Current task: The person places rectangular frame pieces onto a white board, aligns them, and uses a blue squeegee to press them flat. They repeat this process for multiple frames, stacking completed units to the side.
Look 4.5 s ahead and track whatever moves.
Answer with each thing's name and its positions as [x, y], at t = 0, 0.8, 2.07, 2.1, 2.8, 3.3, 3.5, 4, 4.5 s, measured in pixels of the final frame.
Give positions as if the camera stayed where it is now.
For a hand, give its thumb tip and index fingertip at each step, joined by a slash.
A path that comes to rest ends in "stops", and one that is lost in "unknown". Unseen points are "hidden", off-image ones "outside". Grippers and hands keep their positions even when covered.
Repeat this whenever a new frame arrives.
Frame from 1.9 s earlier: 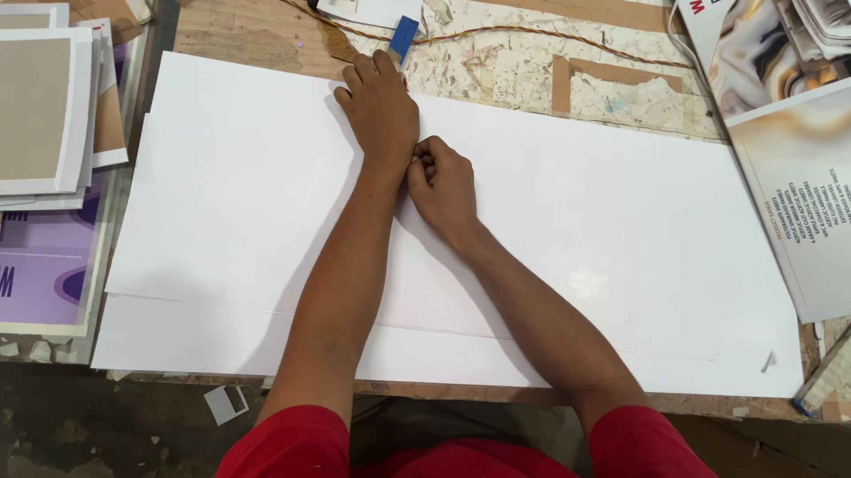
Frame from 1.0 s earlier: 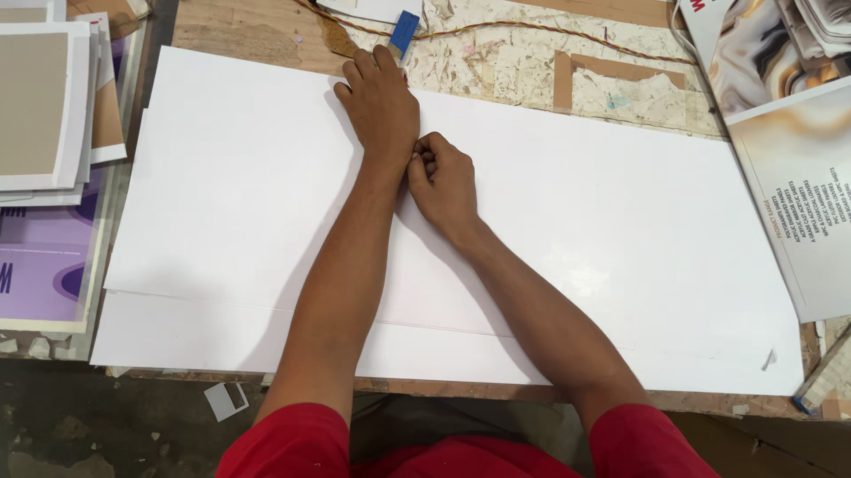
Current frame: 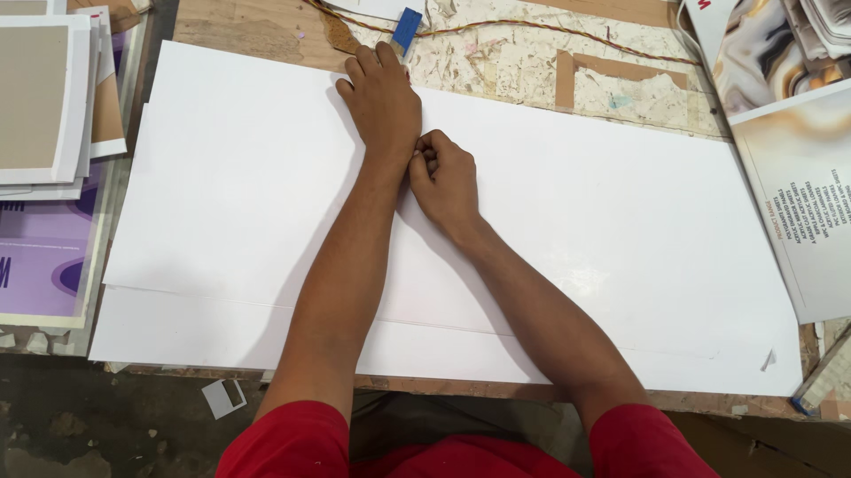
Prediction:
blue-tipped squeegee tool: [403, 37] [401, 35] [400, 32] [398, 31] [395, 32] [389, 32] stops
left hand: [401, 72]/[386, 55] [394, 72]/[380, 52] [392, 71]/[383, 51] [392, 71]/[383, 50] [391, 72]/[382, 54] [386, 68]/[372, 48] stops

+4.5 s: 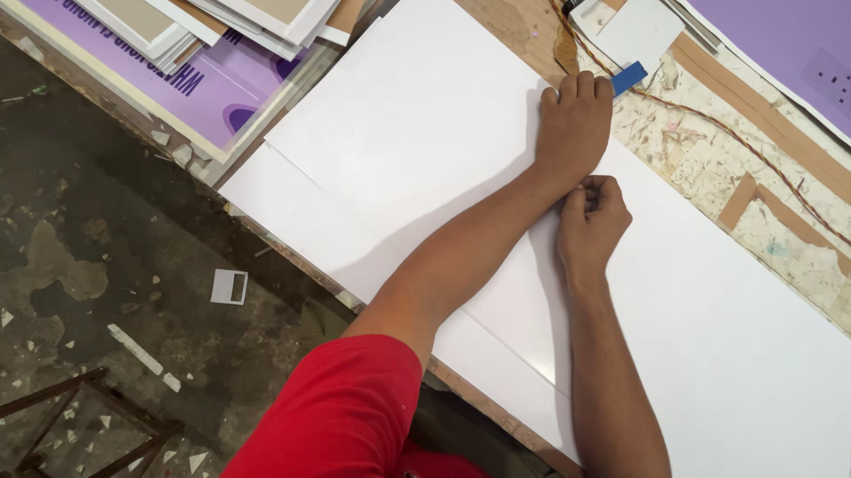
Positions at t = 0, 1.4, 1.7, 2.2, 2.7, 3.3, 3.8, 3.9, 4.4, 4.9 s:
blue-tipped squeegee tool: [624, 80] [625, 74] [626, 79] [605, 60] [602, 61] outside [570, 72] [615, 103] [499, 272] [511, 316]
two-panel grey board with white edges: hidden [760, 129] [760, 129] [760, 129] [672, 3] [688, 204] [557, 300] [561, 301] [565, 250] [573, 254]
left hand: [595, 110]/[598, 93] [598, 104]/[599, 85] [598, 107]/[601, 88] [601, 96]/[583, 65] [599, 101]/[583, 65] [475, 15]/[449, 6] [618, 3]/[598, 17] [633, 111]/[631, 100] [487, 288]/[494, 248] [462, 329]/[503, 298]
right hand: [580, 187]/[576, 189] [586, 187]/[583, 185] [587, 186]/[582, 184] [745, 200]/[778, 203] [761, 161]/[756, 174] outside [691, 420]/[750, 394] [610, 381]/[646, 329] [538, 264]/[566, 225] [547, 263]/[571, 228]

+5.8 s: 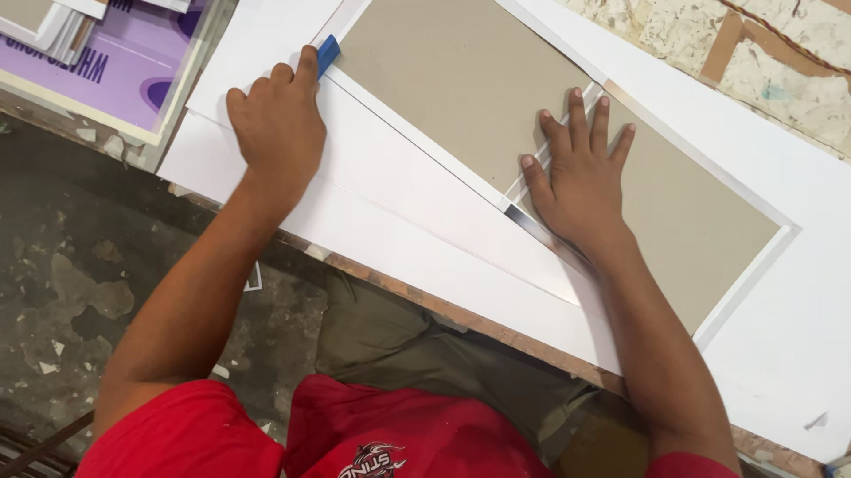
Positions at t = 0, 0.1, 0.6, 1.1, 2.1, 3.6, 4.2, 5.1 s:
blue-tipped squeegee tool: [320, 61] [322, 59] [485, 185] [296, 212] [335, 19] [385, 51] [605, 112] [335, 101]
two-panel grey board with white edges: [556, 143] [556, 143] [556, 143] [560, 187] [580, 193] stops
left hand: [306, 86]/[301, 52] [303, 89]/[302, 49] [463, 217]/[469, 188] [295, 241]/[308, 201] [344, 21]/[365, 7] [379, 87]/[373, 28] [627, 143]/[597, 104] [343, 119]/[329, 115]
right hand: [527, 158]/[546, 115] [528, 158]/[547, 115] [534, 153]/[546, 114] [540, 208]/[544, 168] [384, 138]/[394, 79] [616, 156]/[666, 112] [640, 149]/[675, 101] [631, 147]/[662, 108]

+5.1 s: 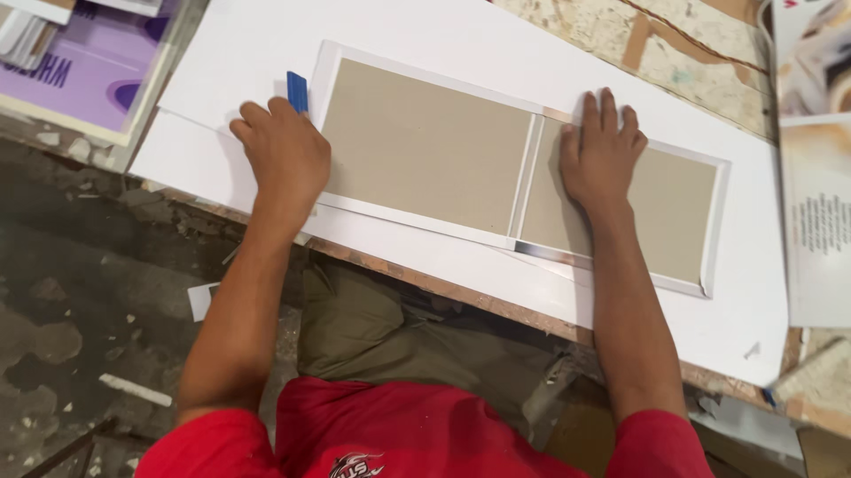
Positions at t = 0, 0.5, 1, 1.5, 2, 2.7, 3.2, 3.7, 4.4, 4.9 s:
blue-tipped squeegee tool: [299, 104] [339, 32] [379, 99] [414, 158] [531, 201] [331, 100] [442, 158] [371, 178] [293, 158] [279, 199]
two-panel grey board with white edges: [527, 179] [533, 171] outside [539, 138] [544, 147] [548, 142] [548, 142] [546, 174] [560, 174] [560, 174]
left hand: [308, 120]/[293, 118] [350, 53]/[340, 50] unknown
right hand: [569, 133]/[590, 98] [552, 120]/[575, 88] outside [569, 198]/[572, 188] [568, 163]/[586, 135] [544, 160]/[564, 129] [544, 163]/[565, 130] [544, 197]/[554, 159] [384, 129]/[383, 87] [389, 136]/[393, 92]

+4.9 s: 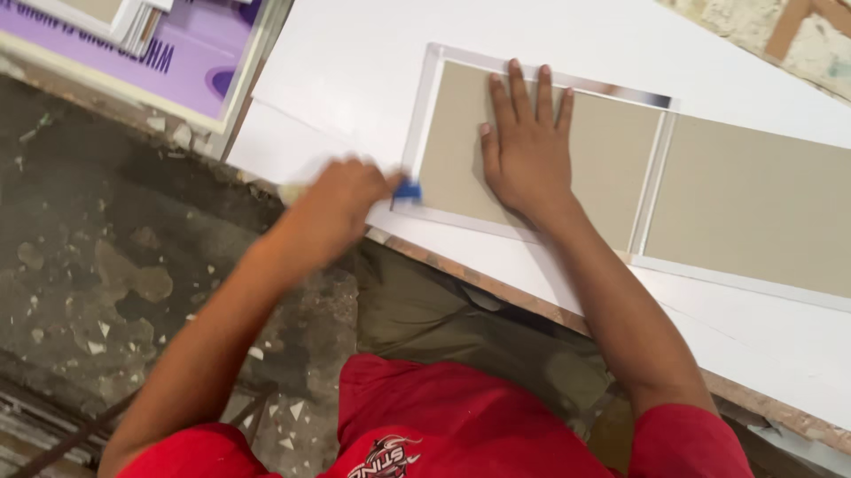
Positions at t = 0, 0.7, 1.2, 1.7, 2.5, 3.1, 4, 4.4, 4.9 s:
blue-tipped squeegee tool: [366, 193] [400, 10] [395, 112] [691, 104] [695, 98] [697, 95] [417, 104] [409, 218] [432, 41]
left hand: [365, 204]/[401, 183] [437, 9]/outside [425, 116]/[441, 111] [705, 95]/[704, 55] [469, 75]/[464, 30] [716, 112]/[703, 72] [448, 121]/[470, 117] [425, 238]/[458, 229] [461, 49]/[483, 42]
right hand: [487, 130]/[497, 78] [482, 137]/[494, 82] [502, 129]/[515, 84] [732, 128]/[729, 105] [704, 105]/[729, 106] [778, 104]/[774, 95] [645, 116]/[674, 71] [646, 116]/[673, 72] [643, 126]/[662, 82]

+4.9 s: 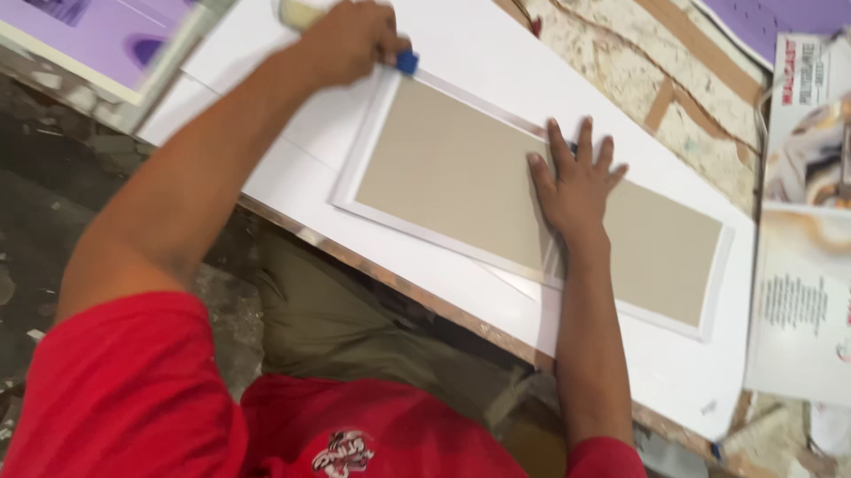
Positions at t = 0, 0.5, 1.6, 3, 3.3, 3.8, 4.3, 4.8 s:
blue-tipped squeegee tool: [354, 39] [358, 41] [680, 263] [645, 197] [648, 219] [670, 288] [668, 309] [608, 277]
two-panel grey board with white edges: [564, 219] [564, 219] [564, 219] [549, 219] [541, 219] stops
left hand: [381, 54]/[404, 53] [395, 55]/[401, 60] [718, 239]/[718, 211] [623, 200]/[644, 198] [706, 232]/[710, 232] [693, 319]/[699, 323] [682, 350]/[678, 353] [596, 330]/[587, 327]
right hand: [532, 160]/[550, 126] [526, 158]/[548, 123] [717, 250]/[716, 245] [670, 333]/[695, 322] [673, 335]/[687, 325] [668, 337]/[723, 339] [693, 321]/[694, 304] [681, 308]/[691, 300]

